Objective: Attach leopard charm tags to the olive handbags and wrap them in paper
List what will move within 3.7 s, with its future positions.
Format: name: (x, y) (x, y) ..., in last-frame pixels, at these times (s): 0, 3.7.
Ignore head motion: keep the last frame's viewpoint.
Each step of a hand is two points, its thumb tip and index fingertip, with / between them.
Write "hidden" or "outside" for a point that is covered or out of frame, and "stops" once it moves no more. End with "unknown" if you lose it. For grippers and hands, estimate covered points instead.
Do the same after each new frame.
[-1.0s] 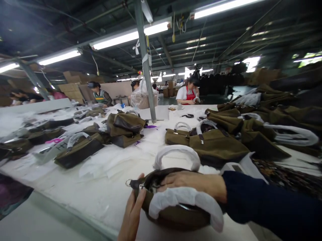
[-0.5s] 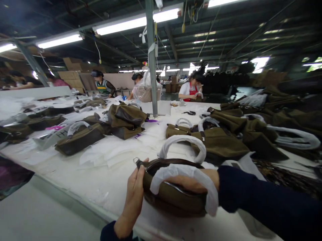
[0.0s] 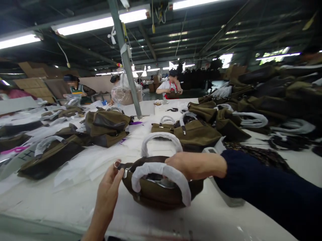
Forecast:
olive handbag with white-wrapped handles: (161, 183) (189, 196)
left hand: (122, 168)/(120, 160) (145, 184)/(143, 186)
right hand: (173, 175)/(172, 178) (218, 182)/(208, 184)

